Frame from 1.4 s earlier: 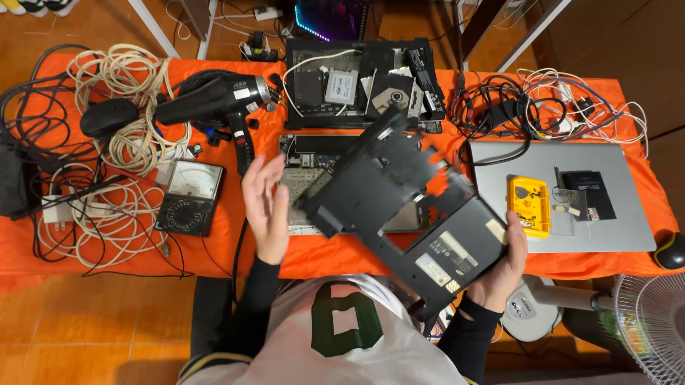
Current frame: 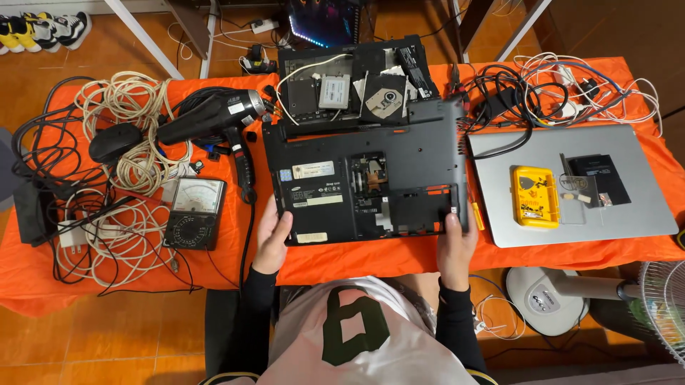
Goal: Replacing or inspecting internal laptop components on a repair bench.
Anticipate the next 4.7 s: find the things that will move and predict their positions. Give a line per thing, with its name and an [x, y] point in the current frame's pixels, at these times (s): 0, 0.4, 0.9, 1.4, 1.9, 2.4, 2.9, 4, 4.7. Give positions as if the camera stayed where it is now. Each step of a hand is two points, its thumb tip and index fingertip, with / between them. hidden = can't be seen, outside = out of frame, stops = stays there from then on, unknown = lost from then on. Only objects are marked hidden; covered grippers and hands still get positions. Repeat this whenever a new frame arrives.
black laptop bottom cover: [366, 180] [359, 179] [357, 186] [356, 187] [355, 185] [366, 190] stops
left hand: [289, 213]/[289, 184] [285, 207]/[275, 186] [292, 206]/[283, 186] [292, 207]/[280, 196] [295, 208]/[282, 195] [303, 212]/[293, 196] [308, 215]/[293, 196] [323, 225]/[301, 199] [322, 221]/[298, 193]
right hand: [451, 216]/[461, 193] [431, 207]/[451, 186] [422, 210]/[435, 193] [422, 208]/[435, 194] [423, 207]/[437, 191] [436, 211]/[448, 196] [436, 213]/[448, 196] [436, 215]/[444, 193] [436, 215]/[444, 192]

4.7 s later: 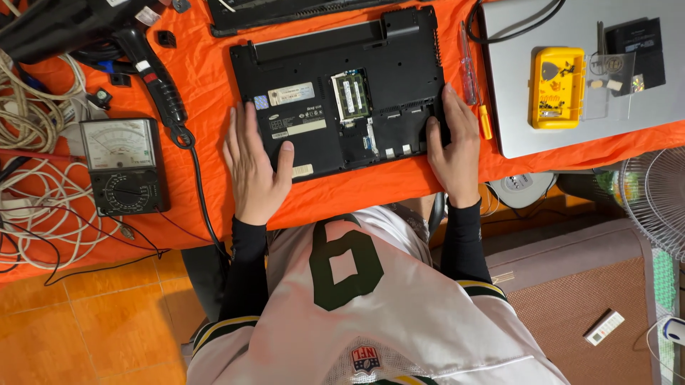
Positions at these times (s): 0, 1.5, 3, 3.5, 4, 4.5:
black laptop bottom cover: [342, 98] [344, 76] [334, 93] [332, 99] [335, 99] [337, 94]
left hand: [288, 144]/[246, 106] [248, 40]/[226, 21] [241, 51]/[233, 36] [244, 55]/[237, 45] stops
right hand: [435, 121]/[448, 87] [418, 5]/outside [435, 97]/[444, 62] [432, 105]/[440, 72] stops

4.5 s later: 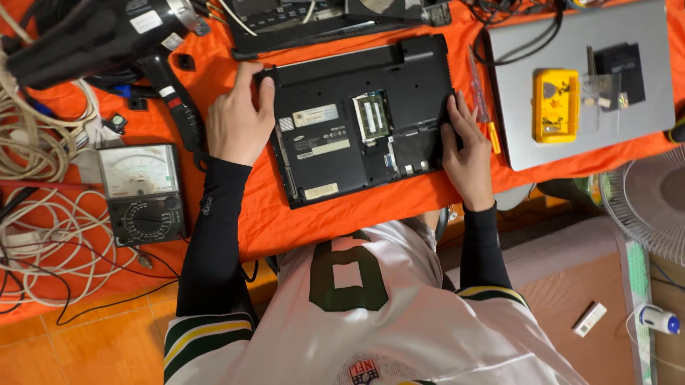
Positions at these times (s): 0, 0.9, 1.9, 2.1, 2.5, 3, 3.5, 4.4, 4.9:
black laptop bottom cover: [362, 122] [355, 109] [351, 116] [358, 114] [346, 124] stops
left hand: [268, 80]/[258, 70] [361, 122]/[329, 83] [391, 126]/[357, 84] [396, 129]/[376, 81] [294, 65]/[284, 39] outside outside [261, 10]/outside [257, 7]/outside
right hand: [447, 129]/[452, 99] [424, 99]/[431, 64] [412, 93]/[421, 58] [402, 101]/[419, 54] [436, 31]/[432, 17] outside outside outside outside

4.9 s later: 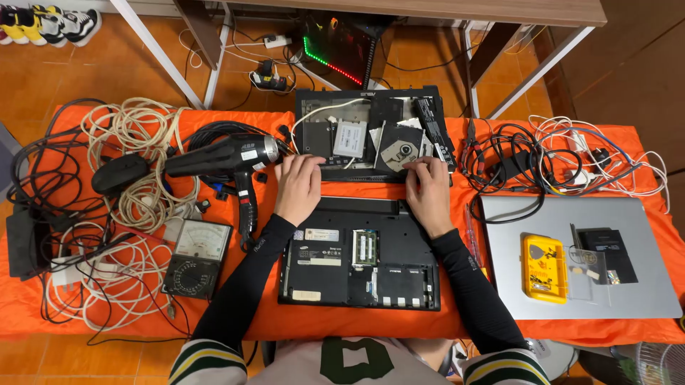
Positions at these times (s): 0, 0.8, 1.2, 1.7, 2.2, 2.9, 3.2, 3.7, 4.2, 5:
left hand: [316, 170]/[321, 162] [317, 168]/[322, 161] [318, 167]/[323, 160] [317, 167]/[322, 160] [317, 166]/[323, 160] [317, 168]/[323, 162] [317, 168]/[323, 162] [321, 237]/[309, 215] [315, 245]/[298, 223] [319, 255]/[297, 228]
right hand: [411, 174]/[408, 168] [411, 171]/[407, 165] [411, 171]/[408, 165] [410, 170]/[407, 165] [411, 170]/[408, 164] [410, 171]/[407, 165] [410, 172]/[407, 166] [413, 171]/[410, 166] [425, 235]/[425, 224] [410, 257]/[428, 230]

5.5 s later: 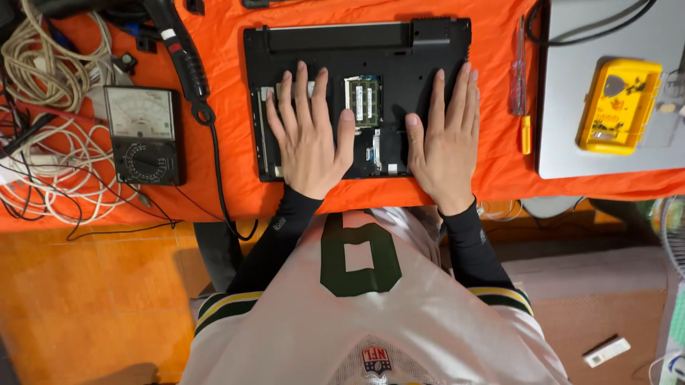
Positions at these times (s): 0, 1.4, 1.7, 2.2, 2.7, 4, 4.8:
left hand: [347, 110]/[321, 67] [310, 71]/[275, 24] [315, 59]/[275, 9] [341, 9]/outside outside [270, 15]/outside [318, 90]/[281, 53]
right hand: [410, 112]/[443, 71] [407, 44]/outside [406, 31]/outside outside outside outside [400, 82]/[418, 40]

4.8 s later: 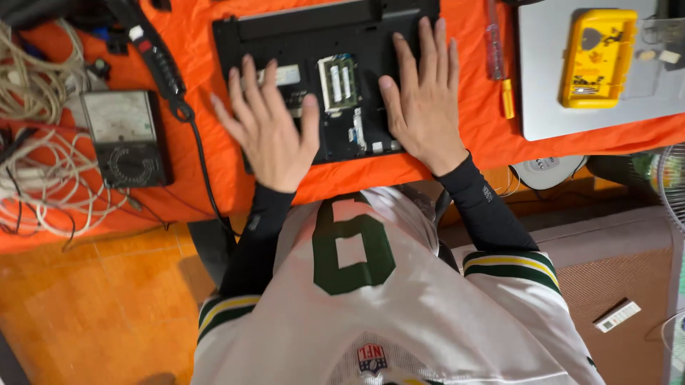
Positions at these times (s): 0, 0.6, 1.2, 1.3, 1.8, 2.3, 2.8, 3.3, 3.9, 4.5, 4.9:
yellow-handled screwdriver: [506, 86] [506, 86] [506, 86] [506, 86] [506, 86] hidden hidden hidden [506, 112] [608, 146] [681, 137]
left hand: [306, 97]/[267, 64] [317, 97]/[282, 57] [222, 50]/[202, 33] [217, 33]/[211, 31] [227, 36]/[214, 43] [237, 39]/[223, 41] [254, 48]/[254, 33] [261, 39]/[263, 24] [270, 43]/[275, 31] [279, 34]/[271, 27] [260, 31]/[253, 20]
right hand: [385, 82]/[399, 39] [319, 109]/[331, 63] [408, 19]/outside [411, 12]/outside [408, 24]/[412, 3] [400, 30]/[398, 14] [381, 22]/[383, 2] [384, 17]/outside [498, 111]/[517, 103] [605, 131]/[611, 127] outside

